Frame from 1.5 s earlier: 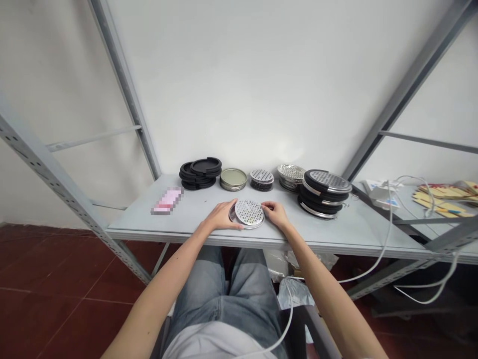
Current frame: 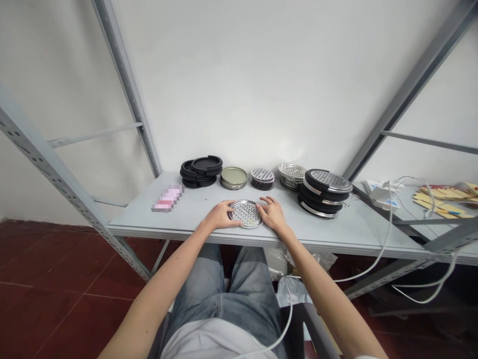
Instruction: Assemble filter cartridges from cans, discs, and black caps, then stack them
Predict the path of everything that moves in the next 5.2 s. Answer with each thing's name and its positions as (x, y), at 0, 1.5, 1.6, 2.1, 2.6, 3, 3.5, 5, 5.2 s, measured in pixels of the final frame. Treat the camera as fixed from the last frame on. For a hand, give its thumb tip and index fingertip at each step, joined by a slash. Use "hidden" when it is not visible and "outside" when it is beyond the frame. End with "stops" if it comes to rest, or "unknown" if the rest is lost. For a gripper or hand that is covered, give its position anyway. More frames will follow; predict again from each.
left hand: (242, 226)/(237, 212) (248, 212)/(245, 203) (249, 213)/(245, 203) (250, 214)/(246, 204) (249, 210)/(247, 206) (245, 209)/(247, 208) (246, 210)/(246, 204) (247, 205)/(246, 202) (247, 201)/(246, 198)

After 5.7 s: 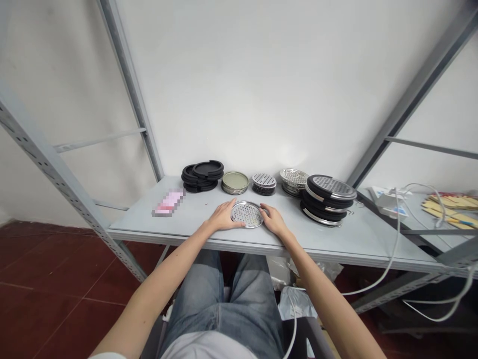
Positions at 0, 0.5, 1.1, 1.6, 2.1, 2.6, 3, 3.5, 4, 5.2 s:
perforated shiny metal lid: (294, 177) (294, 177) (294, 177) (294, 177) (293, 175) (294, 173) (287, 171) (244, 186) (252, 191) (244, 206)
left hand: (244, 227)/(237, 199) (239, 218)/(236, 201) (236, 215)/(236, 204) (237, 213)/(237, 207) (236, 213)/(237, 207) (236, 214)/(237, 207) (236, 214)/(237, 207) (234, 210)/(234, 202) (235, 211)/(233, 199) (240, 218)/(236, 200)
right hand: (260, 209)/(258, 205) (263, 208)/(259, 206) (262, 210)/(259, 208) (271, 189)/(273, 182) (279, 189)/(282, 183) (280, 188)/(283, 185) (277, 178)/(279, 179) (260, 185)/(254, 181) (264, 187)/(271, 177) (258, 204)/(256, 205)

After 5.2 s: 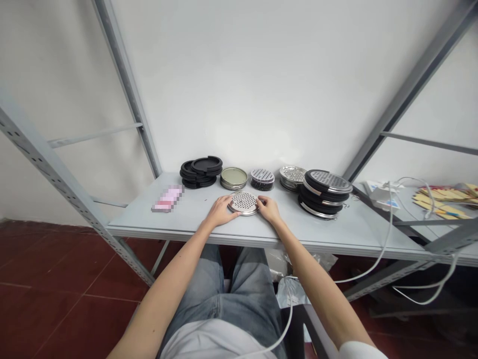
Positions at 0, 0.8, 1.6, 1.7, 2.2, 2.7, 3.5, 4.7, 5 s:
left hand: (240, 213)/(235, 196) (240, 214)/(231, 190) (239, 213)/(236, 199) (239, 213)/(236, 200) (240, 214)/(236, 200) (237, 206)/(235, 196) (233, 201)/(234, 193) (235, 208)/(240, 200) (235, 206)/(238, 199)
right hand: (257, 199)/(255, 200) (258, 200)/(257, 197) (258, 200)/(255, 195) (258, 200)/(254, 196) (257, 201)/(252, 199) (261, 195)/(255, 194) (255, 199)/(255, 193) (246, 208)/(243, 200) (249, 206)/(249, 194)

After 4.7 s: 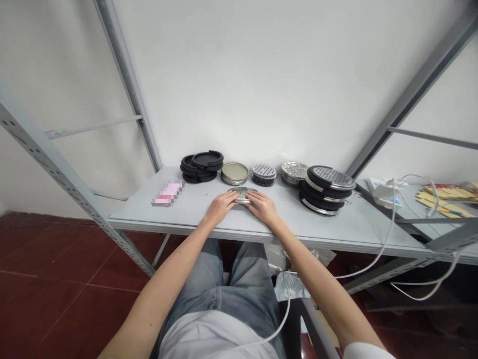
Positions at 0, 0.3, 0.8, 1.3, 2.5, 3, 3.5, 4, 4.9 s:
left hand: (236, 203)/(240, 195) (235, 201)/(239, 194) (235, 201)/(238, 192) (231, 199)/(236, 191) (233, 199)/(231, 189) (236, 204)/(241, 196) (235, 205)/(237, 191) stops
right hand: (247, 203)/(243, 196) (249, 201)/(250, 189) (249, 201)/(249, 195) (251, 200)/(254, 190) (255, 199)/(256, 192) (246, 204)/(248, 198) (250, 201)/(249, 195) (247, 203)/(248, 192) (250, 200)/(249, 191)

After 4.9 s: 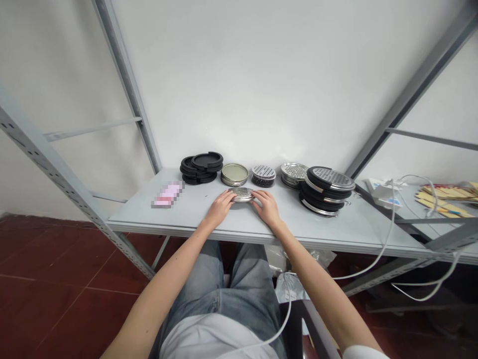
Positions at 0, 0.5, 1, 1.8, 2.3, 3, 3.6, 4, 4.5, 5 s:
left hand: (232, 201)/(237, 195) (236, 204)/(241, 197) (236, 205)/(238, 194) (237, 205)/(240, 196) (236, 204)/(239, 195) (239, 205)/(235, 194) (239, 206)/(235, 196) (239, 208)/(235, 194) stops
right hand: (250, 201)/(249, 192) (248, 203)/(248, 194) (250, 202)/(249, 196) (250, 202)/(250, 193) (255, 198)/(253, 191) (254, 201)/(251, 196) (252, 203)/(249, 196) (251, 202)/(250, 196) (245, 209)/(245, 196) (243, 211)/(244, 203)

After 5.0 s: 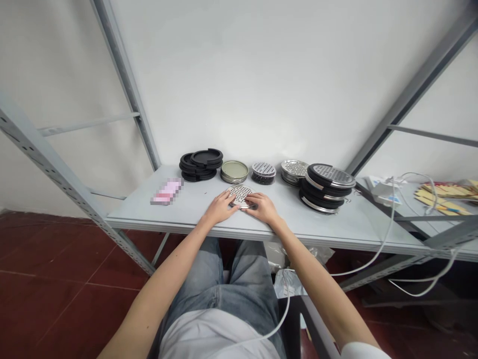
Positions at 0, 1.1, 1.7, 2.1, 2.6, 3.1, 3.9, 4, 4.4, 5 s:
shallow round metal can: (240, 199) (243, 202) (243, 201) (251, 198) (254, 196) (253, 195) (253, 195) (253, 195) (253, 195) (257, 195)
perforated shiny metal lid: (240, 195) (243, 198) (243, 198) (251, 195) (254, 193) (253, 192) (253, 192) (253, 192) (253, 192) (257, 193)
black plastic cap: (206, 158) (206, 158) (206, 158) (206, 158) (206, 158) (208, 156) (209, 156) (210, 156) (217, 159) (232, 183)
left hand: (240, 207)/(237, 195) (238, 206)/(237, 194) (240, 207)/(236, 193) (231, 200)/(229, 192) (222, 180)/(223, 176) (213, 163)/(211, 155) (214, 164)/(213, 161) (215, 164)/(214, 161) (222, 167)/(222, 166) (222, 196)/(226, 193)
right hand: (243, 209)/(243, 200) (246, 202)/(246, 190) (246, 202)/(247, 192) (255, 197)/(253, 194) (259, 196)/(257, 194) (257, 196)/(256, 193) (257, 195)/(256, 194) (257, 196)/(256, 194) (257, 196)/(256, 194) (262, 195)/(260, 193)

